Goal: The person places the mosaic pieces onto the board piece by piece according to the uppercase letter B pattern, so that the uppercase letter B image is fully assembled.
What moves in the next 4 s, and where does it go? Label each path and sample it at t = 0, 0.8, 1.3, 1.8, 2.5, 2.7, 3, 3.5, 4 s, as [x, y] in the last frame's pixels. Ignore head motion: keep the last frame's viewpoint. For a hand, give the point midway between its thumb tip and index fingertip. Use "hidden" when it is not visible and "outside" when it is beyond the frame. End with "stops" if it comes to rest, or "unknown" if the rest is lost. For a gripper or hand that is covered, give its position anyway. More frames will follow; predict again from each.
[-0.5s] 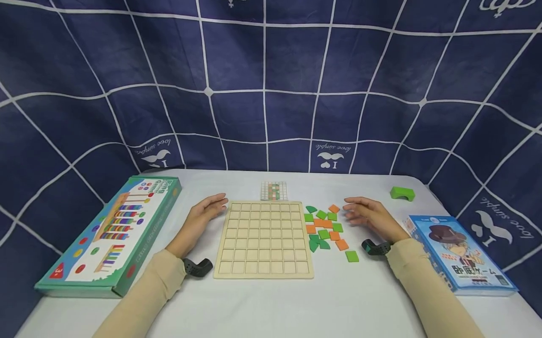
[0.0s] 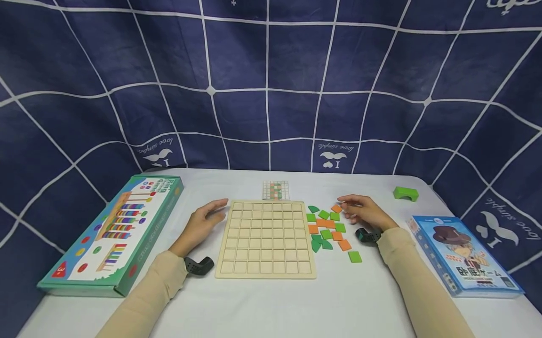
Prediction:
orange square tile: [336, 208] [337, 209] [335, 205] [320, 201] [298, 200] [292, 201] [283, 201] [268, 202] [259, 207]
left hand: [220, 208] [224, 219] unknown
right hand: [339, 205] [339, 211] [337, 208] [321, 205] [299, 205] [291, 204] [283, 205] [268, 204] [257, 209]

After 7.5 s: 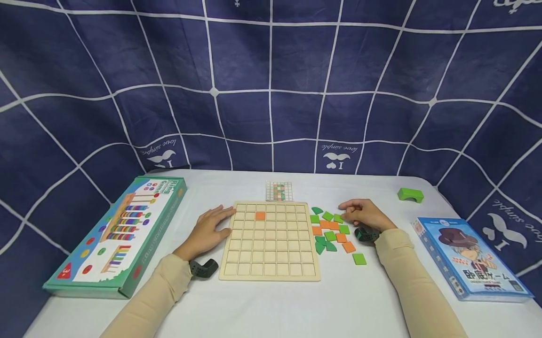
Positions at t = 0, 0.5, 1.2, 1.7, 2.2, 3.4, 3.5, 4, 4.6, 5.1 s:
light green square tile: [338, 219] [341, 212] [342, 212] [338, 205] [324, 202] [281, 201] [279, 202] [271, 208] [270, 215] [270, 215]
right hand: [340, 214] [344, 211] [344, 216] [340, 209] [325, 206] [282, 203] [279, 204] [271, 210] [270, 217] [270, 216]

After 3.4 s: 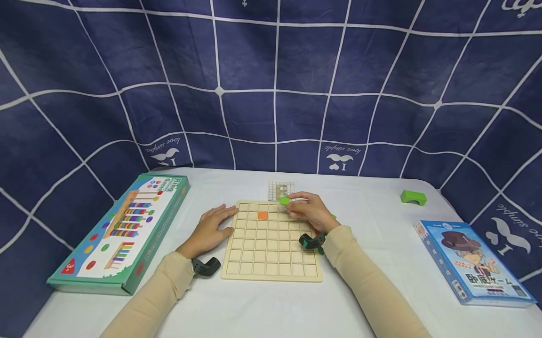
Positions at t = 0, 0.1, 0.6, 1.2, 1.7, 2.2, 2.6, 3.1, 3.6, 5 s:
light green square tile: [284, 201] [282, 202] [274, 208] [273, 215] stops
dark green quarter-circle tile: [319, 211] [319, 211] [319, 211] [319, 211] [319, 211] [319, 211] [319, 211] [319, 211] [321, 211] [295, 206]
right hand: [285, 203] [282, 204] [274, 210] [273, 217] [273, 216] [286, 202] [310, 199] [318, 212] [320, 214] [295, 206]

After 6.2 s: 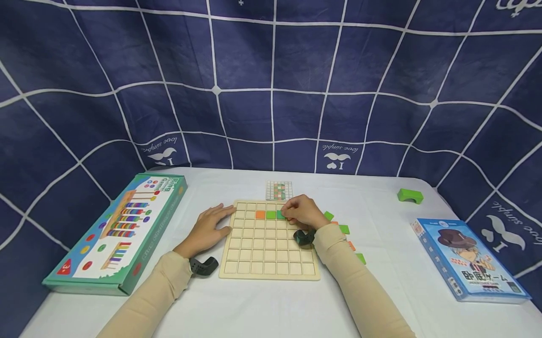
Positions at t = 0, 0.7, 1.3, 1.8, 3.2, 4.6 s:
light green square tile: hidden hidden hidden hidden [344, 228] [321, 221]
right hand: [279, 216] [278, 216] [295, 216] [324, 218] [347, 233] [322, 225]

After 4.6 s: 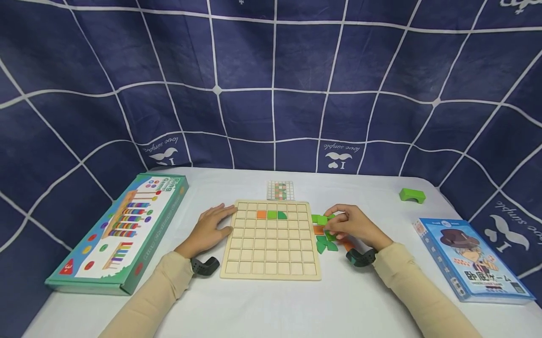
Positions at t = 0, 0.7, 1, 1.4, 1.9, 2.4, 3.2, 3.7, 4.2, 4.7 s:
light green square tile: [322, 221] [292, 217] [281, 219] [271, 218] [262, 221] stops
right hand: [323, 225] [293, 222] [281, 222] [271, 222] [261, 224] [260, 226] [260, 220] [279, 213] [316, 200] [335, 210]

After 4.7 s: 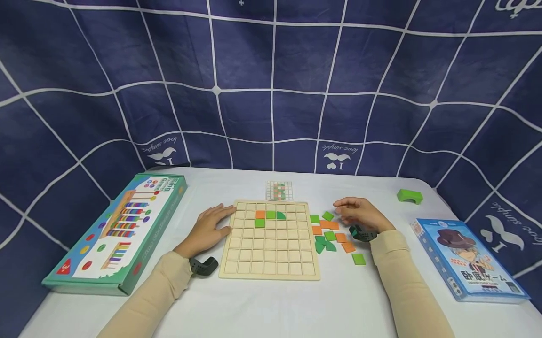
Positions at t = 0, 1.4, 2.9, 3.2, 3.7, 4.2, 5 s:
orange square tile: [335, 225] [337, 222] [299, 211] [290, 215] [282, 221] stops
right hand: [334, 210] [340, 225] [300, 214] [291, 218] [282, 223] [282, 227] [287, 227]

